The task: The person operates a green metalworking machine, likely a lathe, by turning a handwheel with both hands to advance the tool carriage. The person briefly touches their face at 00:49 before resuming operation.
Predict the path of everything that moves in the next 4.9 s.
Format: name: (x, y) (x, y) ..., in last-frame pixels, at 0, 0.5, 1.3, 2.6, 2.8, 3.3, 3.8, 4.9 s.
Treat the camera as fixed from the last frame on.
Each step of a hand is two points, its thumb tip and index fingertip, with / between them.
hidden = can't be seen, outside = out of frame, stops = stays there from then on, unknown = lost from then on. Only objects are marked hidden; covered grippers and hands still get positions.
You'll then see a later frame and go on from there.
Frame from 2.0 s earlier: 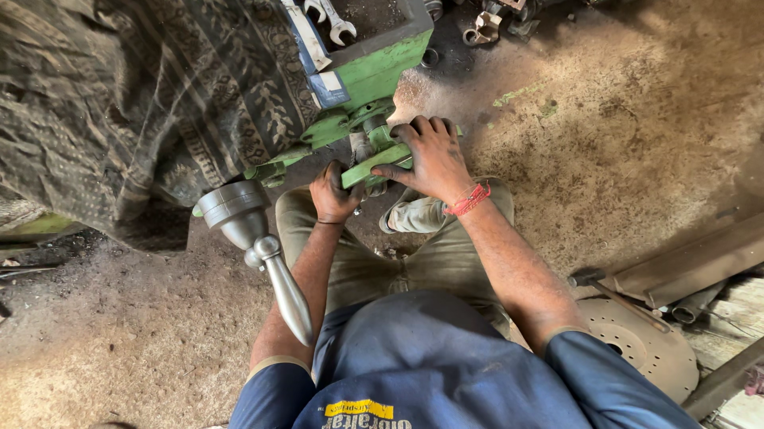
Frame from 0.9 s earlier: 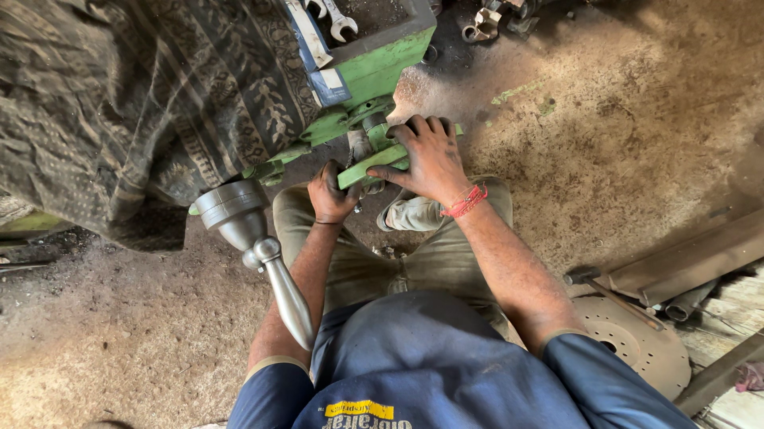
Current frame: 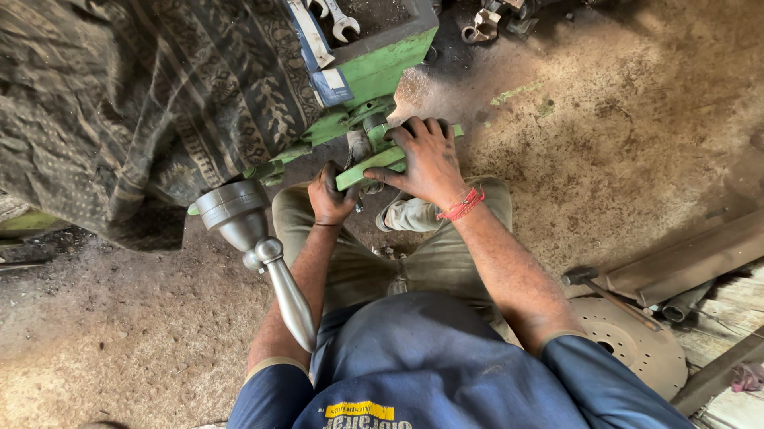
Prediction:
right hand: (366, 182)/(395, 138) (365, 182)/(395, 139) (363, 183)/(392, 140) (357, 184)/(387, 140) (357, 185)/(387, 141) (356, 185)/(384, 141) (355, 186)/(381, 142) (350, 187)/(373, 141)

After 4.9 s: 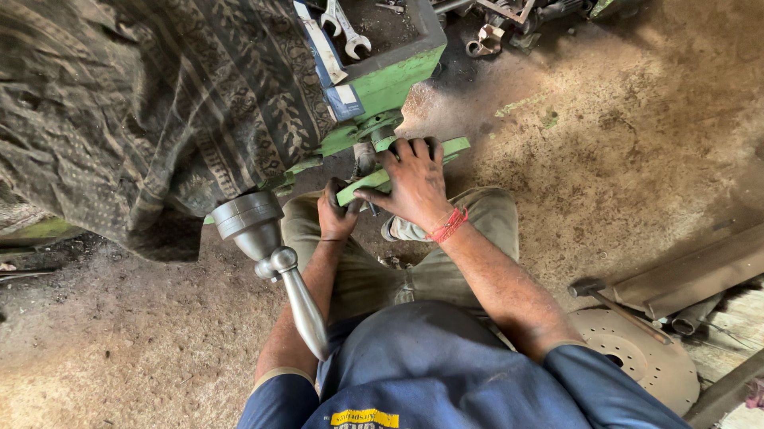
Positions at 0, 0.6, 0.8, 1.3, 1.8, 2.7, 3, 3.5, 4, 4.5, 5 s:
left hand: (359, 196)/(345, 188) (356, 196)/(346, 188) (356, 196)/(346, 189) (356, 196)/(346, 189) (357, 198)/(348, 188) (367, 196)/(359, 173) (358, 193)/(350, 173) (350, 192)/(339, 179) stops
right hand: (358, 198)/(381, 153) (356, 199)/(381, 157) (357, 200)/(381, 158) (356, 202)/(378, 159) (356, 199)/(380, 157) (351, 196)/(373, 152) (342, 200)/(365, 159) (383, 185)/(400, 144) stops

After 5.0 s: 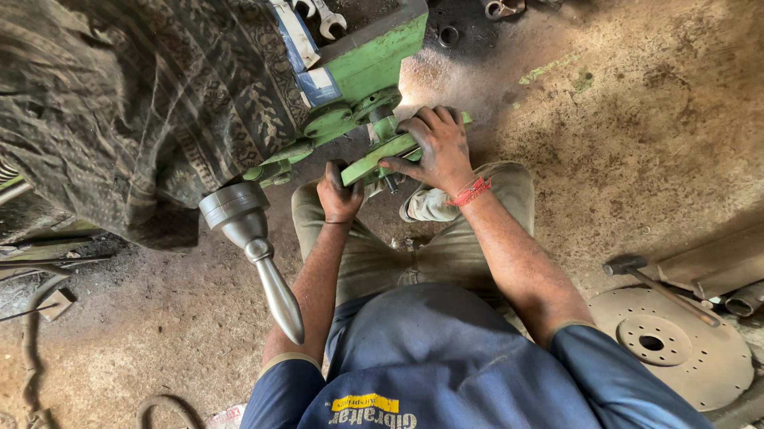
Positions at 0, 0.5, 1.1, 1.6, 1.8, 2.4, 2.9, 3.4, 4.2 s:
green handwheel: (403, 147) (403, 146) (404, 146) (404, 148) (404, 148) (404, 151) (402, 151) (407, 146) (419, 135)
left hand: (360, 171)/(346, 164) (358, 174)/(346, 165) (359, 174)/(346, 167) (359, 176)/(346, 168) (358, 177)/(346, 170) (358, 181)/(346, 175) (358, 183)/(346, 172) (368, 178)/(355, 155) (385, 162)/(376, 138)
right hand: (380, 167)/(403, 127) (378, 170)/(401, 130) (378, 172)/(401, 131) (376, 172)/(398, 132) (375, 171)/(397, 132) (375, 175)/(395, 135) (372, 177)/(393, 138) (369, 170)/(380, 128) (404, 143)/(415, 117)

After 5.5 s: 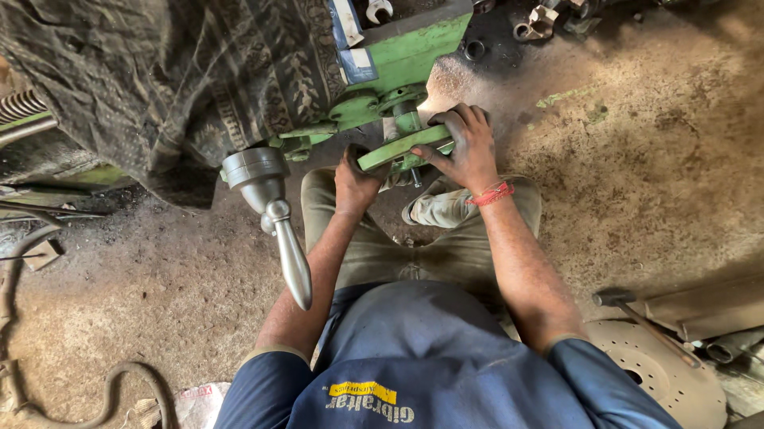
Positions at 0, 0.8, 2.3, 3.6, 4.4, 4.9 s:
right hand: (413, 151)/(436, 124) (407, 154)/(433, 124) (402, 158)/(430, 126) (399, 162)/(424, 129) (398, 166)/(421, 132) (395, 168)/(419, 133)

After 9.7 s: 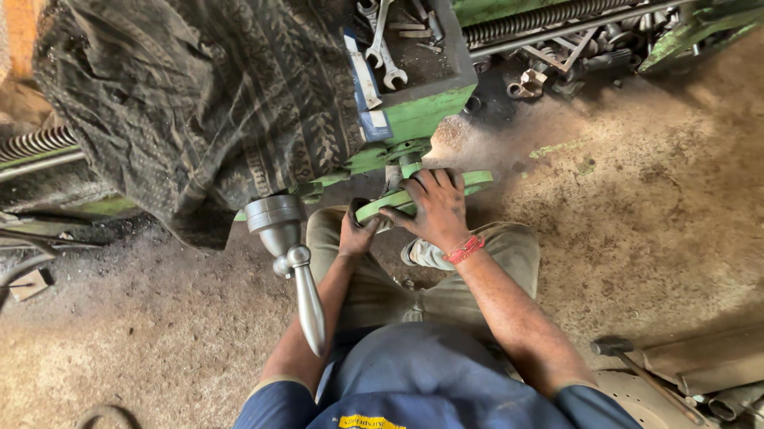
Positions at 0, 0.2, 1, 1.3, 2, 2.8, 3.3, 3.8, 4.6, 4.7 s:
left hand: (381, 216)/(372, 201) (375, 221)/(361, 197) (431, 233)/(431, 198) (436, 224)/(441, 192) (370, 193)/(371, 197) (363, 191)/(363, 201) stops
right hand: (383, 212)/(405, 185) (381, 211)/(402, 183) (415, 190)/(414, 173) (416, 189)/(415, 167) (386, 216)/(390, 181) (434, 189)/(449, 165) stops

